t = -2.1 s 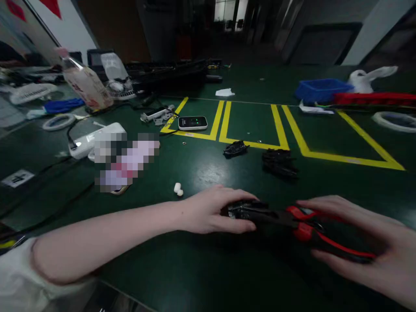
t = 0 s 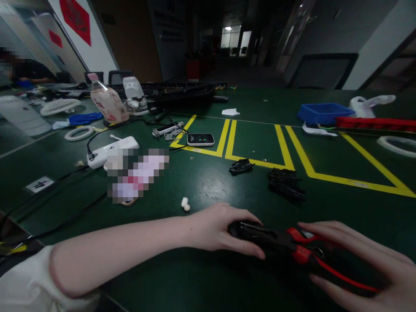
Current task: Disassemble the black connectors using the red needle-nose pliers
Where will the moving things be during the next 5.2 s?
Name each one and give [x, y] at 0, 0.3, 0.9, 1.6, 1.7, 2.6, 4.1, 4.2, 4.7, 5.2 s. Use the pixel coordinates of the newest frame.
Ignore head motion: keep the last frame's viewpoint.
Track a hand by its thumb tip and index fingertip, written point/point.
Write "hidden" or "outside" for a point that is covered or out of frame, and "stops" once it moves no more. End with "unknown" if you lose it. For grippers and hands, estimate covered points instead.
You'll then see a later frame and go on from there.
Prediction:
red-handled needle-nose pliers: hidden hidden [297, 244] [301, 241] [299, 242] [297, 241] [298, 245] [298, 245] [303, 250] [301, 246]
black connector: [247, 231] [245, 229] stops
left hand: [269, 265]/[265, 235] [270, 262]/[266, 233] [265, 254]/[264, 231] [267, 257]/[266, 231] [267, 259]/[264, 232] [265, 252]/[263, 231] [262, 252]/[261, 220] [262, 252]/[261, 221] [266, 258]/[265, 229] [265, 250]/[262, 229]

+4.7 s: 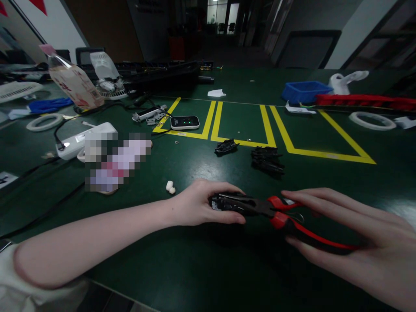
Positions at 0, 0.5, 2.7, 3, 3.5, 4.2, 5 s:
red-handled needle-nose pliers: [280, 214] [279, 211] [270, 215] [269, 216] [270, 214] [275, 216] [274, 215]
black connector: [229, 202] [228, 201] [229, 190] [230, 190] [229, 189] [230, 197] [227, 210]
left hand: [247, 225]/[248, 201] [247, 219]/[246, 202] [232, 200]/[219, 200] [234, 201]/[220, 201] [234, 198]/[221, 198] [242, 211]/[226, 204] [240, 229]/[240, 209]
right hand: [289, 230]/[278, 194] [285, 225]/[277, 192] [283, 241]/[285, 203] [283, 240]/[280, 200] [279, 236]/[277, 197] [288, 232]/[281, 197] [282, 225]/[270, 195]

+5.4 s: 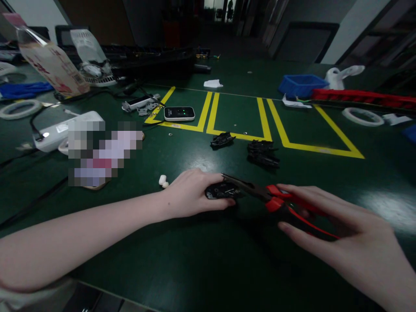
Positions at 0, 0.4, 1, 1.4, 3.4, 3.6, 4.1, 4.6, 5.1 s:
red-handled needle-nose pliers: [276, 198] [276, 204] [293, 182] [287, 181] [272, 180] [272, 181] [273, 183] stops
black connector: [223, 191] [222, 192] [217, 176] [198, 132] [201, 128] stops
small white earbud: [163, 181] [163, 181] [163, 181] [163, 181] [163, 181] [164, 179] [149, 147] [136, 135] [122, 122]
left hand: [233, 202]/[234, 189] [235, 205]/[237, 186] [220, 183]/[223, 162] [202, 138]/[199, 131] [229, 221]/[241, 210] [169, 178]/[180, 179] [146, 150]/[154, 150] [120, 134]/[121, 128] [197, 128]/[197, 122]
right hand: [267, 224]/[264, 191] [280, 221]/[273, 190] [290, 199]/[289, 170] [287, 199]/[288, 172] [276, 194]/[279, 175] [277, 194]/[279, 173] [278, 196]/[279, 174] stops

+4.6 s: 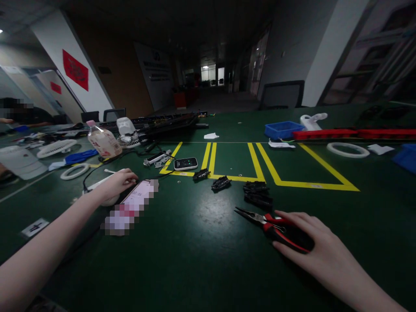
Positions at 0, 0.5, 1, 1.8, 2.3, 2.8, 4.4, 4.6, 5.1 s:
red-handled needle-nose pliers: [269, 223] [270, 223] [286, 212] [296, 242] [276, 253] [273, 255] hidden [261, 234] [270, 248]
black connector: [221, 184] [221, 184] [226, 194] [218, 238] [216, 240] [217, 243] [217, 228] [212, 226] [216, 240]
small white earbud: [152, 187] [143, 178] hidden hidden hidden hidden hidden hidden hidden
left hand: [138, 184]/[139, 178] [198, 177]/[197, 171] [231, 202]/[233, 187] [229, 252]/[231, 237] [232, 258]/[231, 240] [231, 263]/[233, 240] [231, 246]/[230, 228] [226, 242]/[225, 229] [227, 260]/[228, 242]
right hand: [274, 238]/[273, 213] [276, 238]/[274, 211] [289, 230]/[290, 203] [289, 265]/[276, 226] [274, 265]/[264, 234] [270, 270]/[262, 236] unknown

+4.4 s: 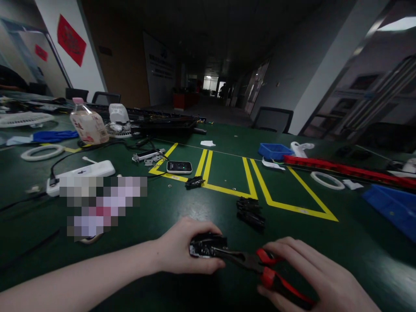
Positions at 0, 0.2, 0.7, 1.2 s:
red-handled needle-nose pliers: hidden [260, 261] [262, 274] [263, 278]
black connector: [208, 246] [203, 243] [205, 259] [205, 258]
left hand: [224, 271]/[222, 247] [219, 265]/[216, 247] [216, 286]/[217, 263] [219, 288]/[219, 260]

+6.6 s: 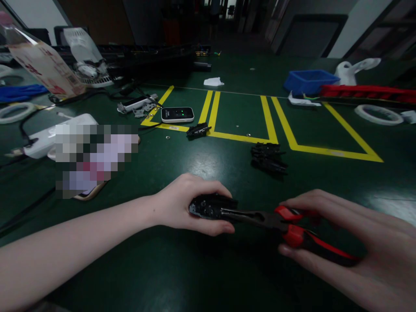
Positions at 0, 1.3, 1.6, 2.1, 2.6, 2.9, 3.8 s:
right hand: [275, 240]/[277, 213] [282, 241]/[282, 214] [276, 240]/[277, 216] [273, 239]/[273, 221] [272, 241]/[273, 223] [271, 239]/[270, 223] [286, 236]/[270, 219]

